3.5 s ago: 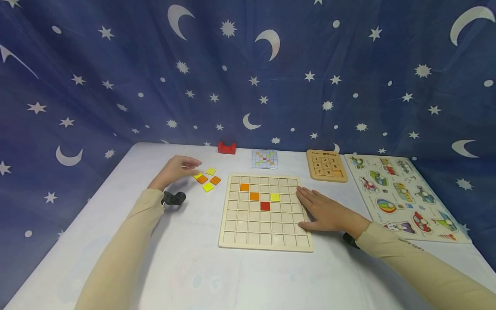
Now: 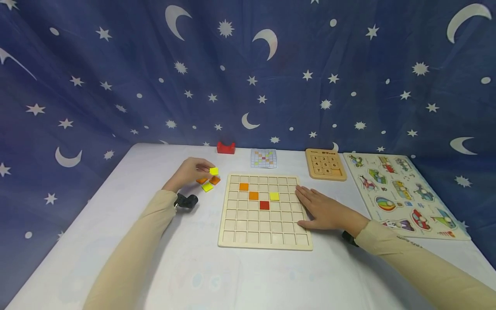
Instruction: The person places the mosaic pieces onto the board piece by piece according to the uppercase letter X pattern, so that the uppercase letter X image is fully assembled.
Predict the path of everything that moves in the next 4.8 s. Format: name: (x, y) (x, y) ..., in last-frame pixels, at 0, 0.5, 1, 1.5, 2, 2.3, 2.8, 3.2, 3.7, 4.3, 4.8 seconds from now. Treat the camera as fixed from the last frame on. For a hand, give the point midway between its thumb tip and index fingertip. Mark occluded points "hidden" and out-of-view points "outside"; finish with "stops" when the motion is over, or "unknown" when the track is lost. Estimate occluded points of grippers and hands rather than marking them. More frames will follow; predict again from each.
yellow square mosaic tile: (214, 171) (240, 169) (260, 173) (277, 179) (283, 185) stops
left hand: (212, 172) (238, 171) (259, 174) (275, 180) (281, 186) (282, 188) (282, 189) (283, 189) (279, 185) (254, 177) (223, 172)

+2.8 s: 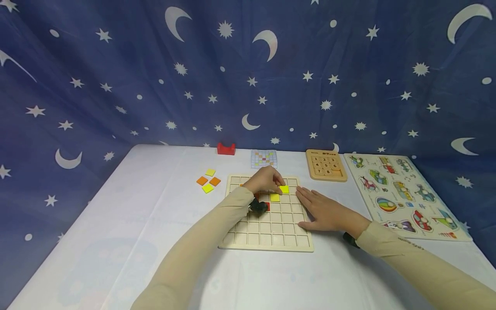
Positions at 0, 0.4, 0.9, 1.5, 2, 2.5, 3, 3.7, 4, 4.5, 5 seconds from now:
orange square mosaic tile: (202, 181) (202, 181) (202, 181) (202, 181) (202, 181) (202, 181) (202, 181) (202, 182) (201, 182) (204, 180) (220, 181)
left hand: (282, 190) (283, 190) (280, 186) (254, 178) (224, 173) (209, 177) (203, 181) (200, 183) (199, 183) (202, 181) (219, 182)

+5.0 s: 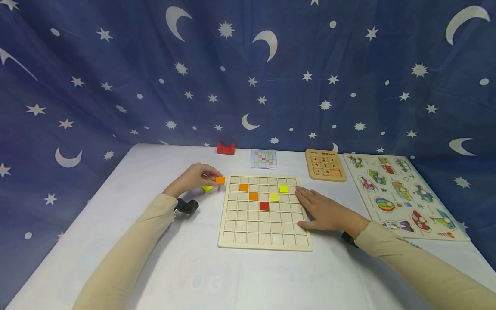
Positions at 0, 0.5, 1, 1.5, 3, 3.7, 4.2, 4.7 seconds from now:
orange square mosaic tile: (220, 180) (243, 188) (264, 201) (275, 212) (276, 216) stops
left hand: (219, 181) (242, 189) (262, 202) (273, 213) (273, 217) (265, 208) (236, 186) (212, 183)

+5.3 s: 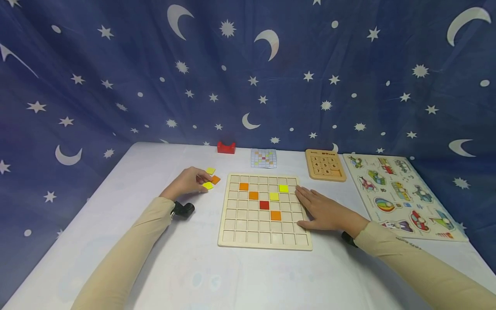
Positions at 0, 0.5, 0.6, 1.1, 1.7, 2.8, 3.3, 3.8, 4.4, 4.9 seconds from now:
orange square mosaic tile: (215, 180) (215, 180) (215, 180) (217, 179) (220, 182) (213, 184) (214, 184) (215, 183) (230, 181) (254, 195)
left hand: (208, 186) (205, 183) (208, 183) (217, 181) (219, 183) (212, 185) (212, 185) (213, 184) (228, 183) (253, 197)

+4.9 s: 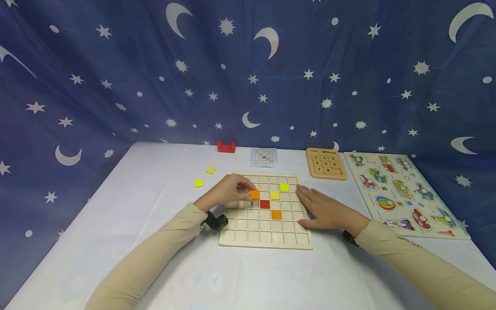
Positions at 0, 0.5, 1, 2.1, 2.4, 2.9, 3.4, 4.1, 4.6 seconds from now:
orange square mosaic tile: (254, 195) (275, 210) (287, 221) (289, 226) stops
left hand: (253, 196) (273, 212) (285, 223) (285, 225) (285, 225) (283, 224) (275, 215) (240, 186) (212, 177)

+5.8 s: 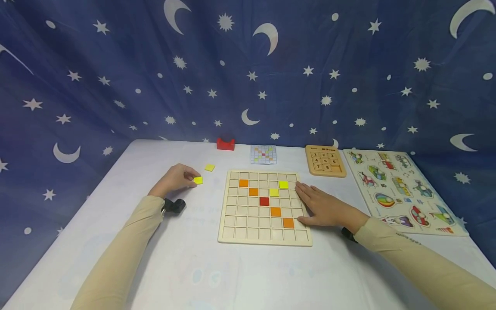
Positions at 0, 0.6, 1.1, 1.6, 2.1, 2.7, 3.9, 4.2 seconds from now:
yellow square mosaic tile: (198, 180) (217, 183) (239, 197) (251, 206) (253, 210) stops
left hand: (197, 182) (216, 185) (238, 198) (249, 209) (252, 211) (251, 211) (224, 178) (216, 171)

